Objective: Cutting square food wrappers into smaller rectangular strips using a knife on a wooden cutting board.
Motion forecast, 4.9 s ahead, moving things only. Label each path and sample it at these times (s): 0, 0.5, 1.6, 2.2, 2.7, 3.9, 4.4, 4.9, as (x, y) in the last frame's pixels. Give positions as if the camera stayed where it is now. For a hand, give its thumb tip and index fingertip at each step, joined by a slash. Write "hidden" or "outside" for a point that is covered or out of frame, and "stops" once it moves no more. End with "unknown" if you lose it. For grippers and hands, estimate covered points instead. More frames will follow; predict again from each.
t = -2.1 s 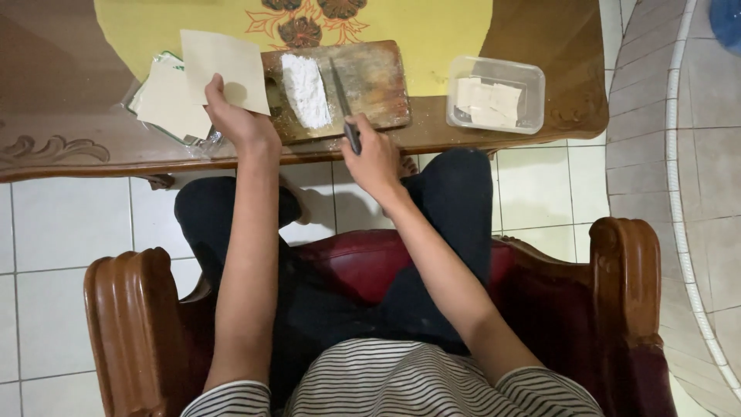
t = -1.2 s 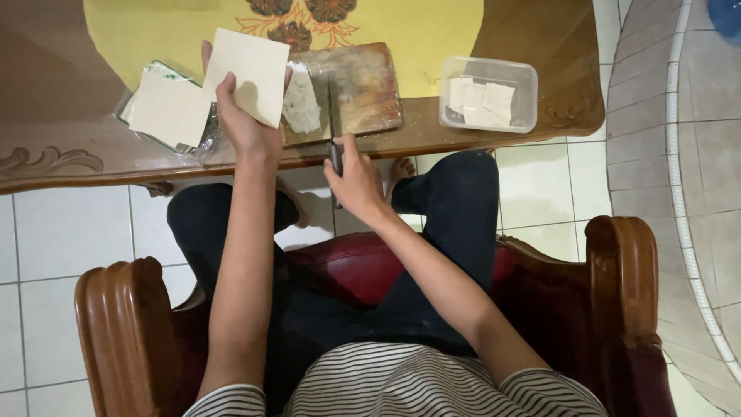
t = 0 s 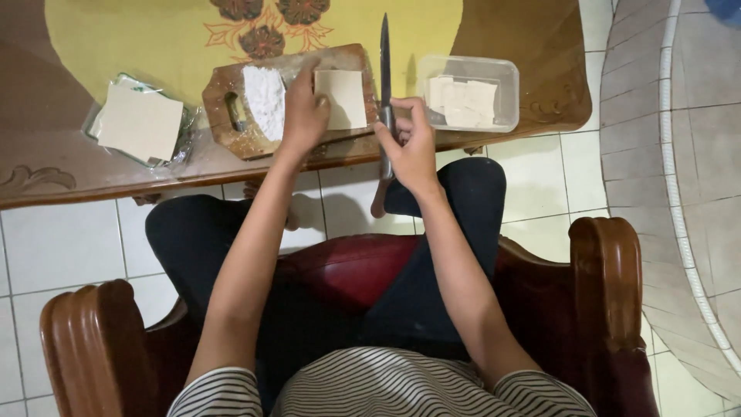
black-handled knife: (386, 98) (358, 117) (352, 120) (337, 116) stops
left hand: (321, 100)/(320, 57) (322, 111)/(309, 57) (326, 140)/(327, 104) (334, 145)/(336, 107) (334, 148)/(337, 109) (332, 147)/(335, 108) (331, 143)/(335, 106) (331, 130)/(329, 100)
right hand: (377, 123)/(389, 109) (356, 142)/(362, 131) (349, 144)/(351, 108) (345, 152)/(335, 115) (345, 153)/(334, 115) (348, 157)/(337, 118) (342, 154)/(335, 118) (342, 149)/(337, 114)

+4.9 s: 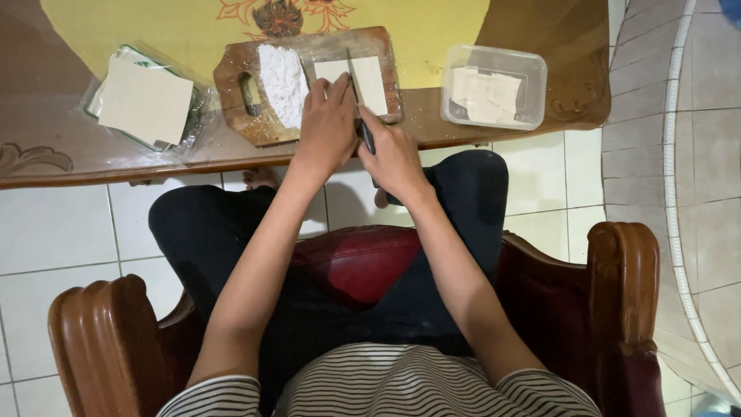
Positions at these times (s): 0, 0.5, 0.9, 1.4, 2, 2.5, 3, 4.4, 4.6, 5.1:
black-handled knife: (358, 110) (354, 103) (355, 98) (361, 125) (361, 130) (365, 152) (355, 106) (359, 124) (385, 128) (393, 103)
cream food wrapper sheet: (350, 88) (350, 88) (350, 88) (350, 88) (350, 88) (350, 88) (350, 88) (350, 88) (350, 88) (332, 80)
left hand: (349, 119)/(349, 87) (352, 113)/(350, 93) (343, 123)/(349, 91) (343, 122)/(350, 90) (344, 132)/(350, 106) (340, 136)/(349, 106) (337, 132)/(349, 109) (340, 131)/(347, 101) (343, 130)/(343, 97) (350, 110)/(337, 70)
right hand: (364, 141)/(360, 103) (367, 139)/(358, 95) (365, 137)/(356, 92) (363, 155)/(361, 119) (365, 166)/(362, 131) (366, 190)/(365, 156) (364, 151)/(358, 107) (362, 162)/(361, 124) (383, 157)/(385, 121) (392, 134)/(392, 100)

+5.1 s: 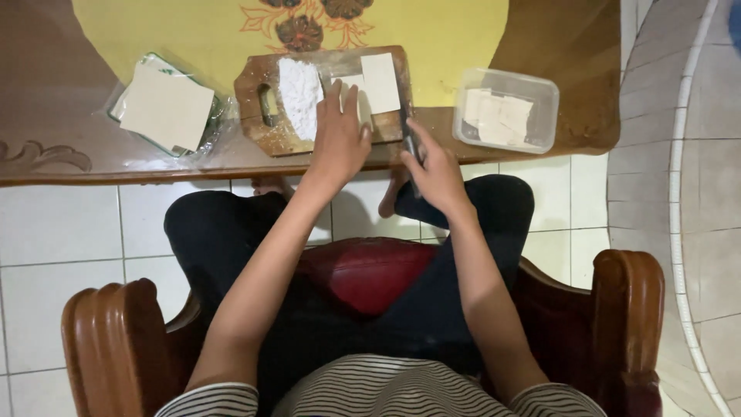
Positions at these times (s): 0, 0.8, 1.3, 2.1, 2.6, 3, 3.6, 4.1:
black-handled knife: (408, 122) (391, 143) (418, 116) (418, 119) (422, 115) (424, 123) (403, 123) (403, 123)
cream food wrapper sheet: (352, 100) (357, 102) (364, 103) (358, 91) (386, 106) (381, 103) (370, 105) (370, 104)
left hand: (365, 125)/(355, 86) (360, 117)/(351, 78) (361, 134)/(358, 83) (385, 115)/(359, 76) (369, 135)/(388, 99) (356, 123)/(369, 84) (357, 121)/(358, 85) (357, 120)/(361, 90)
right hand: (405, 152)/(407, 118) (404, 176)/(396, 144) (423, 141)/(422, 115) (425, 141)/(425, 114) (433, 139)/(433, 115) (429, 145)/(433, 123) (403, 151)/(405, 130) (404, 153)/(406, 130)

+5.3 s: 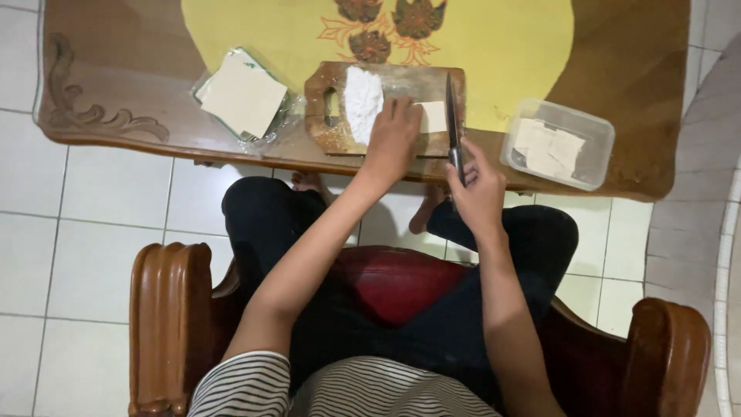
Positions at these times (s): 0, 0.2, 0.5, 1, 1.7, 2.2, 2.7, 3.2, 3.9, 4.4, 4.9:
black-handled knife: (454, 133) (446, 131) (440, 133) (426, 143) stops
left hand: (409, 146)/(417, 114) (401, 148)/(418, 110) (410, 151)/(415, 125) (413, 148)/(415, 133) (416, 148)/(421, 129) (412, 164)/(421, 127) (411, 158)/(419, 124) stops
right hand: (448, 168)/(460, 141) (443, 165)/(455, 139) (439, 169)/(447, 143) (424, 181)/(428, 157) (424, 186)/(429, 150) (422, 181)/(426, 147) (424, 181)/(425, 145) (425, 179)/(426, 147) stops

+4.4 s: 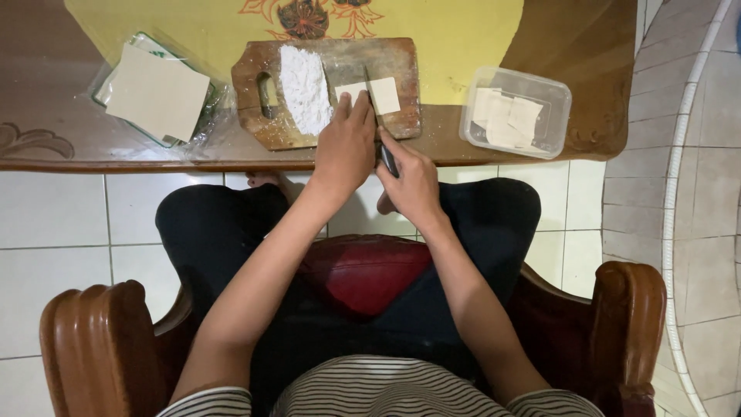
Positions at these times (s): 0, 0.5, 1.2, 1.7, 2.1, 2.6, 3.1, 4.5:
black-handled knife: (377, 125) (377, 125) (377, 124) (376, 124) (377, 126) (376, 124) (374, 122) (388, 161)
right hand: (383, 165)/(379, 131) (383, 162)/(380, 128) (380, 159)/(377, 125) (379, 161)/(376, 128) (383, 159)/(379, 130) (379, 152)/(376, 122) (381, 153)/(375, 124) (393, 201)/(395, 171)

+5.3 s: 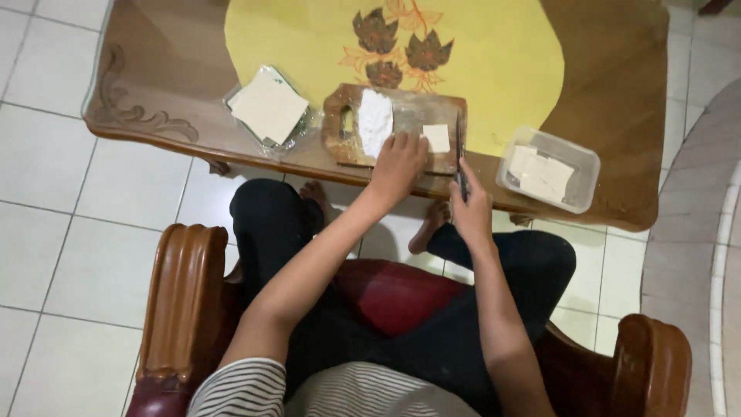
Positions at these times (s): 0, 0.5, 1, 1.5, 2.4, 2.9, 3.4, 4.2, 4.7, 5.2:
left hand: (417, 163)/(420, 144) (409, 170)/(420, 153) (413, 143)/(424, 127) (428, 153)/(428, 134) (432, 154)/(437, 128) (425, 158)/(436, 135) (430, 171)/(443, 148) (435, 139)/(443, 123) (442, 146)/(449, 130) (440, 148)/(447, 133)
right hand: (454, 182)/(461, 156) (447, 183)/(455, 159) (442, 183)/(450, 160) (441, 186)/(450, 161) (440, 188)/(447, 161) (448, 187)/(454, 159) (447, 186)/(453, 159) (446, 187)/(454, 166) (437, 188)/(446, 167) (444, 188)/(456, 168)

